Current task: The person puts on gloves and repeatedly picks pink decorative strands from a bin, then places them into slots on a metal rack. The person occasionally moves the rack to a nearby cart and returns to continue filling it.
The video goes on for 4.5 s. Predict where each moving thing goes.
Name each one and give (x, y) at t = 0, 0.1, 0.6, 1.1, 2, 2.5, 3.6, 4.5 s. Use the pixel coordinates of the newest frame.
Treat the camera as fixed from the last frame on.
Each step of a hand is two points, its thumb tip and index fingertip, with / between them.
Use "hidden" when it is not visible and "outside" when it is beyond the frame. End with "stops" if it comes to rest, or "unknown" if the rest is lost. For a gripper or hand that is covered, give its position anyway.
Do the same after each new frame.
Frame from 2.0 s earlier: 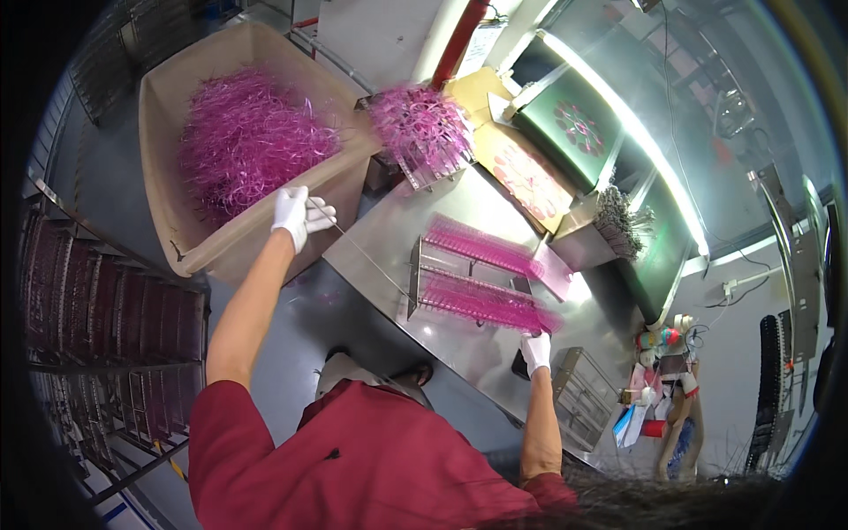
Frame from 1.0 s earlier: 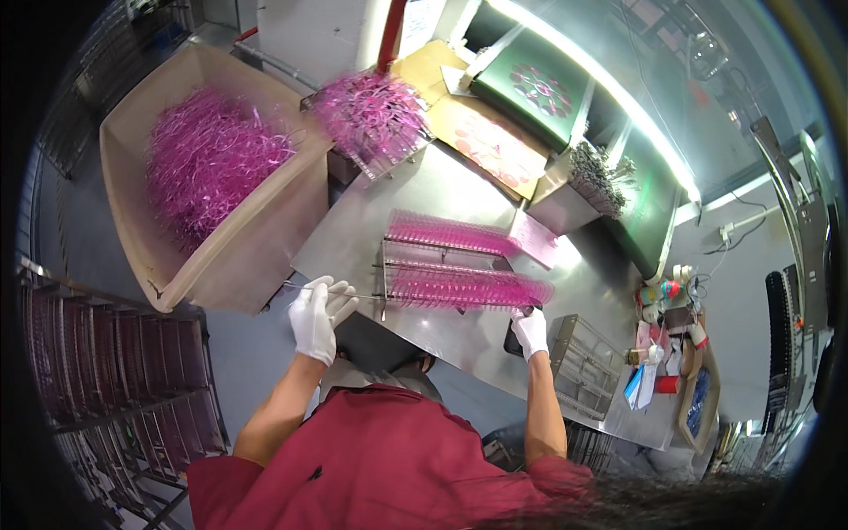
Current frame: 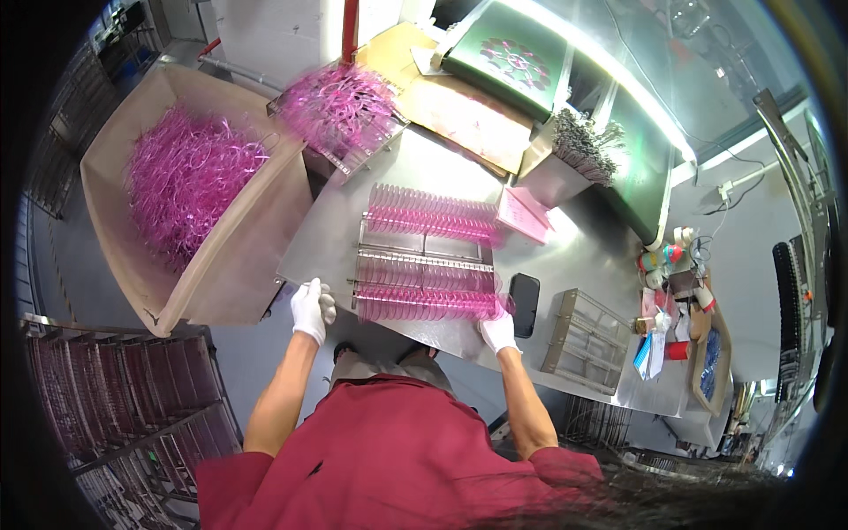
metal rack filled with pink lenses: (428, 254) (423, 256) (421, 255) (423, 258) (435, 260) (391, 277) (178, 455) hidden
thin metal rod: (344, 295) (339, 293) (339, 292) (368, 298) hidden hidden hidden hidden
left hand: (314, 278)/(321, 286) (314, 275)/(321, 283) (319, 275)/(323, 285) (331, 282)/(334, 289) (365, 300)/(356, 295) (295, 401)/(297, 402) (377, 494)/(381, 489) (217, 464)/(200, 442)
right hand: (478, 307)/(479, 299) (474, 312)/(477, 301) (432, 300)/(434, 269) (468, 302)/(469, 274) (463, 334)/(452, 330) (391, 276)/(375, 267) (173, 452)/(160, 461) (173, 435)/(197, 438)

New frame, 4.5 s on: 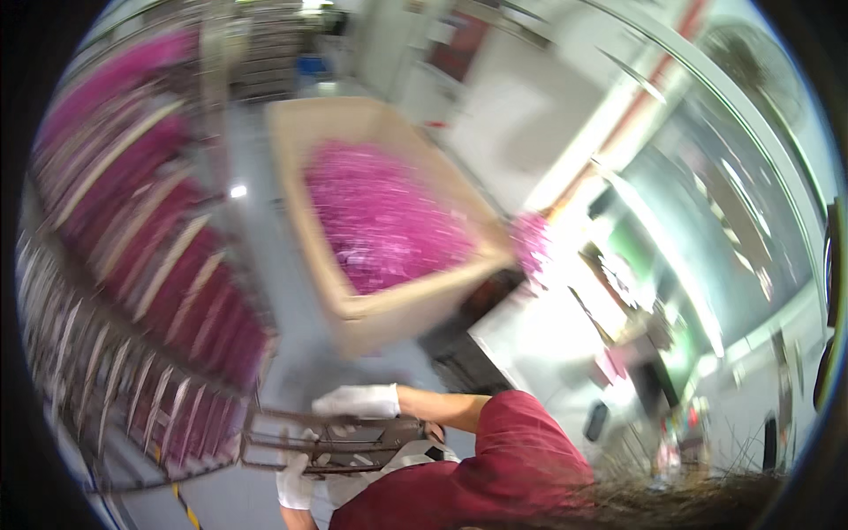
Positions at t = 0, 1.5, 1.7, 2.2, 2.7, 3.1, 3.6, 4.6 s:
slotted metal rack: (338, 444) (556, 376) stops
pink plastic sprue wheels: hidden (621, 281) (619, 289) (617, 308) (644, 305) (673, 313) (684, 330) (688, 345)
stack of pink lenses: hidden hidden hidden hidden hidden (615, 374) (619, 393) (624, 396)
left hand: (307, 457)/(286, 427) (483, 414)/(483, 426) (472, 410)/(472, 419) (572, 362)/(573, 365) (579, 342)/(580, 315) (609, 326)/(607, 295) (601, 338)/(611, 316) (587, 395)/(588, 392)
right hand: (320, 407)/(336, 424) (618, 311)/(618, 313) (612, 311)/(611, 313) (603, 359)/(604, 348) (592, 393)/(589, 383) (599, 383)/(591, 372) (615, 382)/(617, 377) (631, 407)/(629, 392)

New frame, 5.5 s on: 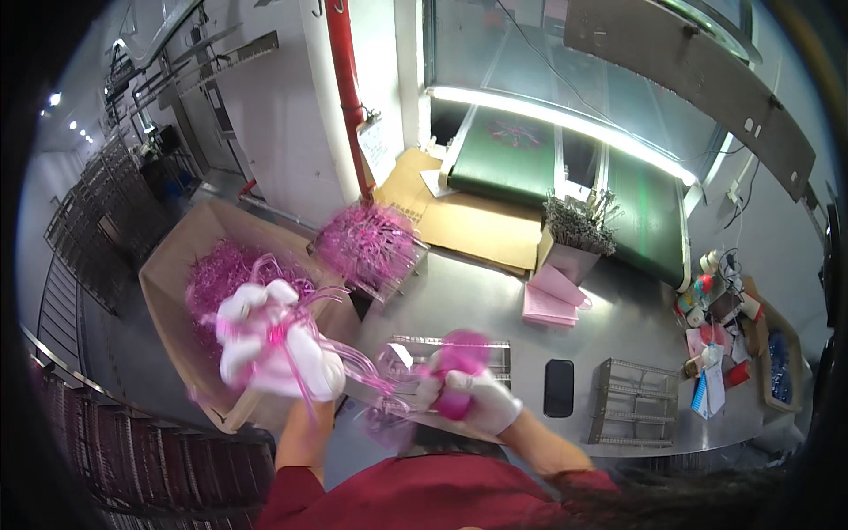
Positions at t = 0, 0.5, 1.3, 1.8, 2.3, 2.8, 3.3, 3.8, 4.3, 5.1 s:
pink plastic sprue wheels: (278, 335) (250, 321) hidden hidden hidden hidden hidden hidden hidden hidden
stack of pink lenses: (460, 371) (424, 415) (403, 383) (404, 350) (426, 337) (396, 340) (399, 337) (391, 337) (397, 341) (399, 340)
left hand: (314, 347)/(259, 333) (283, 302)/(194, 275) (419, 404)/(430, 379) (421, 380)/(426, 351) (402, 383)/(403, 375) (401, 388)/(399, 387) stops
right hand: (444, 379)/(428, 372) (422, 423)/(407, 380) (417, 395)/(403, 364) (410, 403)/(398, 359) (431, 360)/(421, 330) (391, 364)/(390, 343) (394, 358)/(394, 340) (385, 361)/(387, 343) (394, 369)/(394, 346) (394, 364)/(394, 344)

